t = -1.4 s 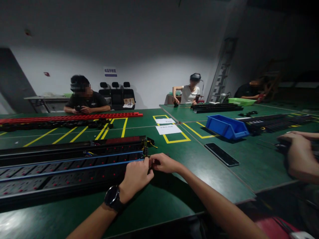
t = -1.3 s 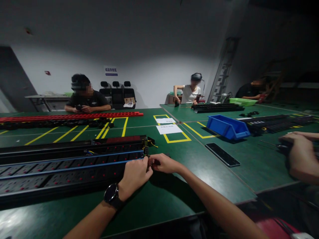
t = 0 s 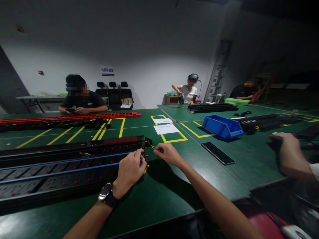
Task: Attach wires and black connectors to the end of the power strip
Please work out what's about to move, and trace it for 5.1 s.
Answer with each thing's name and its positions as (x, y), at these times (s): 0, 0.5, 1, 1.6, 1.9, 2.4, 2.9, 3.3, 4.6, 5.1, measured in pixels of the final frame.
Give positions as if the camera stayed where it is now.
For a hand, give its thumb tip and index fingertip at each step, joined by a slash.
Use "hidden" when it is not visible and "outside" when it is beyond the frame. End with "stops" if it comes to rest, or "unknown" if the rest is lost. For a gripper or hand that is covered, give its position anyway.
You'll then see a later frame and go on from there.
black square connector with yellow wire: (160, 151) (159, 153) (155, 155) (158, 152) (154, 156) stops
left hand: (142, 159)/(143, 153) (141, 160)/(144, 155) (141, 161)/(143, 153) (142, 162)/(146, 157) (142, 162)/(145, 157) (143, 164)/(144, 158) (141, 162)/(142, 159) (143, 161)/(147, 151) (145, 164)/(146, 164) (146, 164)/(146, 166)
right hand: (155, 152)/(157, 154) (152, 154)/(151, 145) (159, 150)/(159, 151) (160, 152)/(164, 151) (153, 154)/(152, 153) (149, 160)/(144, 156) (147, 161)/(141, 156) (147, 156)/(145, 155) (152, 153)/(150, 149) (153, 146)/(149, 142)

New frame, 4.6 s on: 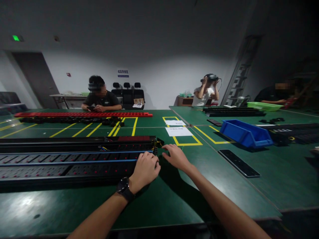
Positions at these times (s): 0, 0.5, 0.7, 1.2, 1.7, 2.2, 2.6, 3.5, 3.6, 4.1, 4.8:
black connector with yellow wire: (160, 143) (162, 142) (168, 144) (183, 148) stops
right hand: (164, 153)/(162, 149) (165, 146)/(161, 142) unknown

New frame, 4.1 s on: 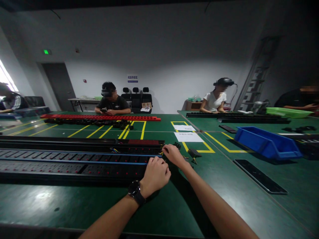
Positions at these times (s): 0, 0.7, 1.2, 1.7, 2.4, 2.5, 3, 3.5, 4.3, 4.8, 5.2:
right hand: (164, 149)/(163, 151) (160, 143)/(159, 145) (168, 161)/(166, 163) (168, 156)/(169, 159) (165, 156)/(171, 163) stops

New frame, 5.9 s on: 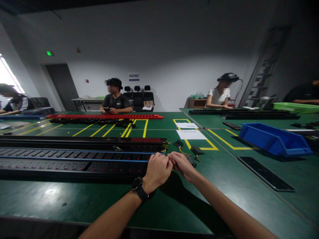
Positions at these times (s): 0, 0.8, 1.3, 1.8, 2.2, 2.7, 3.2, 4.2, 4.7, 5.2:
right hand: (167, 155)/(173, 161) (167, 155)/(173, 161) (167, 155)/(173, 161) (167, 155)/(174, 161) (168, 152)/(172, 159) (169, 149)/(174, 161) stops

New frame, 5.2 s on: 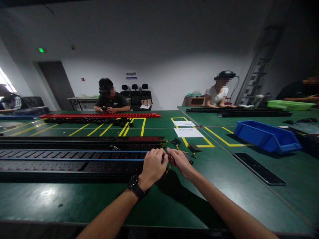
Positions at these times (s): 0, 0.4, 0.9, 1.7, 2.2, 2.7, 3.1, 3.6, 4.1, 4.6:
right hand: (167, 148)/(171, 158) (167, 148)/(171, 158) (167, 148)/(171, 158) (167, 148)/(171, 158) (166, 148)/(171, 158) (166, 148)/(171, 158) (166, 148)/(171, 158) (166, 148)/(171, 158) (169, 146)/(172, 153) (169, 156)/(168, 154)

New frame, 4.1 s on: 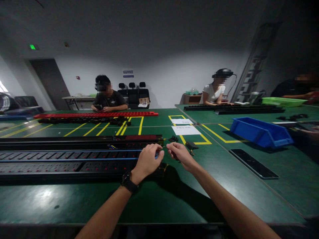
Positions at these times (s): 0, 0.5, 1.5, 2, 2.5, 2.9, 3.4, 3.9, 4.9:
left hand: (162, 152)/(162, 151) (167, 170)/(162, 164) (165, 169)/(161, 172) (164, 169)/(161, 171) (165, 168)/(161, 170) (165, 169)/(162, 170) (165, 170)/(161, 170) (165, 169)/(162, 168) (165, 169)/(163, 166)
right hand: (166, 145)/(170, 151) (166, 155)/(166, 152) (164, 161)/(163, 160) (163, 160)/(164, 159) (163, 163)/(165, 161) (163, 163)/(164, 162) (163, 163)/(167, 167) (161, 157)/(167, 164) (161, 156)/(167, 164)

